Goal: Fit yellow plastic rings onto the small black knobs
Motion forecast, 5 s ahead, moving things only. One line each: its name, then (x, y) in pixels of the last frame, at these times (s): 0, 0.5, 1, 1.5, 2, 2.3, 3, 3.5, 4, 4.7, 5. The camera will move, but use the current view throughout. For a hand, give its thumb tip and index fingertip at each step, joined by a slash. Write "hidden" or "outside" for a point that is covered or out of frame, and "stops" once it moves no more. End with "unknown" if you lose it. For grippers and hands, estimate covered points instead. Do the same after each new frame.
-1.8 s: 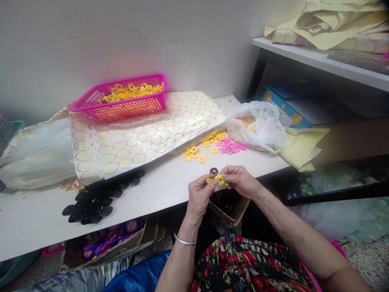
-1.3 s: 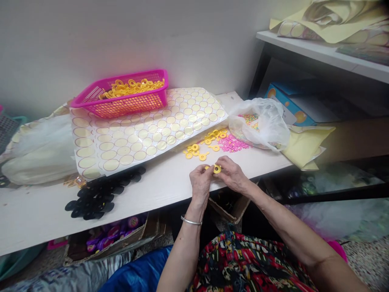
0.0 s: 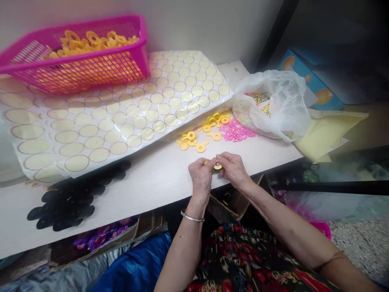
small black knob: (218, 170) (216, 171) (221, 189) (239, 223) hidden hidden hidden (227, 201) hidden hidden hidden
yellow plastic ring: (218, 165) (216, 166) (222, 182) (244, 220) (249, 226) (243, 221) (237, 217) (229, 198) hidden hidden hidden
left hand: (217, 159)/(214, 166) (216, 159)/(210, 169) (228, 187)/(226, 176) (252, 234)/(252, 212) (258, 237)/(258, 223) (254, 234)/(252, 223) (241, 225)/(238, 219) (137, 185)/(127, 184) unknown
right hand: (216, 157)/(216, 164) (216, 163)/(216, 164) (227, 186)/(228, 183) (248, 210)/(229, 212) (259, 248)/(236, 222) (248, 239)/(232, 216) (239, 239)/(222, 216) (232, 200)/(226, 196) (238, 175)/(235, 176) (227, 138)/(227, 140) (225, 154)/(224, 157)

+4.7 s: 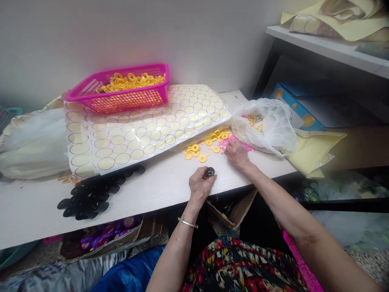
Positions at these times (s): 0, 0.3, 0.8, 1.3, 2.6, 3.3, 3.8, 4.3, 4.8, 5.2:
yellow plastic ring: (216, 149) (216, 149) (216, 149) (216, 149) (217, 151) (211, 172) (209, 171) (212, 174) stops
left hand: (214, 176)/(211, 170) (215, 176)/(211, 171) (215, 177)/(212, 171) (215, 176)/(213, 173) (214, 177)/(212, 172) (212, 177)/(212, 175) (204, 171)/(202, 167) (209, 167)/(211, 171) stops
right hand: (226, 151)/(227, 153) (224, 164)/(224, 167) (224, 168)/(224, 169) (214, 169)/(212, 172) (215, 153)/(217, 151) (211, 176)/(210, 172) (210, 175)/(208, 175) (211, 166)/(209, 169) stops

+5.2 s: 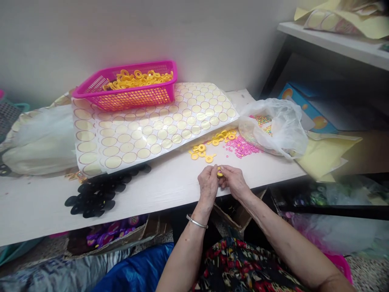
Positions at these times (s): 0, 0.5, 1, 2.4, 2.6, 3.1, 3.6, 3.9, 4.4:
small black knob: (220, 177) (220, 177) (220, 177) (221, 182) (223, 178) (229, 181) (223, 181) (222, 178) (222, 177)
yellow plastic ring: (220, 173) (220, 171) (223, 173) (225, 178) (225, 181) (235, 181) (228, 177) (227, 175) (227, 171)
left hand: (217, 167)/(219, 174) (218, 167)/(219, 174) (217, 175)/(217, 170) (230, 185)/(228, 176) (231, 185)/(227, 174) (235, 190)/(233, 176) (233, 184)/(230, 176) (229, 182)/(227, 174) (230, 181)/(226, 174)
right hand: (219, 168)/(215, 170) (216, 176)/(213, 173) (219, 178)/(219, 172) (223, 183)/(221, 179) (224, 186)/(221, 173) (226, 189)/(223, 181) (227, 183)/(224, 175) (224, 181)/(223, 175) (229, 178)/(225, 167)

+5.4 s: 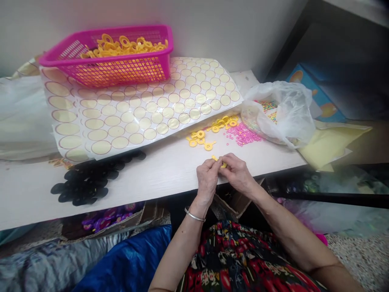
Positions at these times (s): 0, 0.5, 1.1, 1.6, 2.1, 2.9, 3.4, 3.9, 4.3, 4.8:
small black knob: hidden hidden hidden (224, 170) (238, 208) hidden hidden hidden hidden hidden
yellow plastic ring: (223, 165) (222, 166) (223, 162) (226, 165) (245, 207) (263, 228) (255, 221) (251, 220) (250, 219) hidden
left hand: (221, 161)/(222, 168) (221, 159)/(223, 165) (222, 158)/(223, 163) (224, 171)/(226, 165) (254, 220)/(252, 201) (272, 238)/(266, 234) (263, 229)/(259, 224) (255, 225)/(254, 221) (251, 224)/(251, 224) (144, 162)/(135, 164)
right hand: (220, 169)/(217, 165) (221, 156)/(218, 163) (220, 166)/(219, 164) (225, 169)/(225, 166) (249, 186)/(239, 197) (264, 242)/(247, 218) (258, 241)/(241, 210) (254, 237)/(237, 208) (247, 233)/(235, 213) (232, 204)/(227, 202)

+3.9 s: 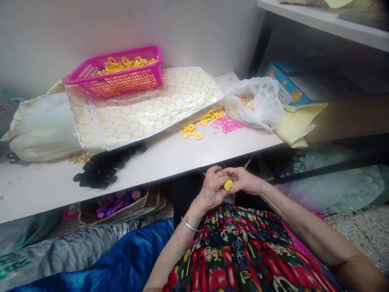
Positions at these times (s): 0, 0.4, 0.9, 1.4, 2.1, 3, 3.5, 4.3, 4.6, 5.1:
small black knob: hidden hidden (134, 151) (144, 149) (195, 147) stops
left hand: (232, 189)/(232, 187) (231, 190)/(231, 191) (143, 153)/(136, 156) (151, 148)/(148, 148) (198, 149)/(196, 146) stops
right hand: (229, 194)/(218, 178) (224, 193)/(217, 182) (222, 185)/(218, 185) (227, 186)/(221, 185) (211, 137)/(210, 140) (205, 145)/(209, 148) (211, 149)/(210, 150) (211, 144)/(211, 147) (210, 144)/(209, 146) (200, 142)/(198, 146)

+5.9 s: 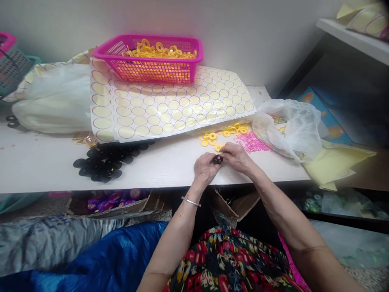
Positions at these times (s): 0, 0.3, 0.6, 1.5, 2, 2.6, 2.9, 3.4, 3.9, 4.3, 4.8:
small black knob: (217, 160) (216, 160) (216, 160) (217, 161) (218, 161) (220, 163) (220, 163) (221, 164) (238, 191) hidden hidden
yellow plastic ring: (218, 148) (218, 147) (223, 145) (218, 157) (219, 156) (221, 160) (221, 160) (223, 160) (241, 189) (245, 199) (243, 198)
left hand: (218, 163)/(218, 160) (217, 164)/(217, 161) (218, 163)/(218, 160) (214, 160)/(216, 153) (218, 151)/(219, 159) (222, 151)/(222, 156) (221, 151)/(219, 159) (229, 165)/(226, 159) (249, 200)/(251, 183) (245, 201)/(249, 200) (241, 201)/(242, 201)
right hand: (222, 153)/(219, 155) (219, 151)/(220, 147) (221, 148)/(223, 145) (218, 160)/(218, 158) (227, 153)/(223, 162) (222, 151)/(220, 159) (222, 150)/(221, 159) (230, 153)/(225, 156) (253, 187)/(238, 180) (249, 210)/(234, 191) (241, 209)/(231, 190)

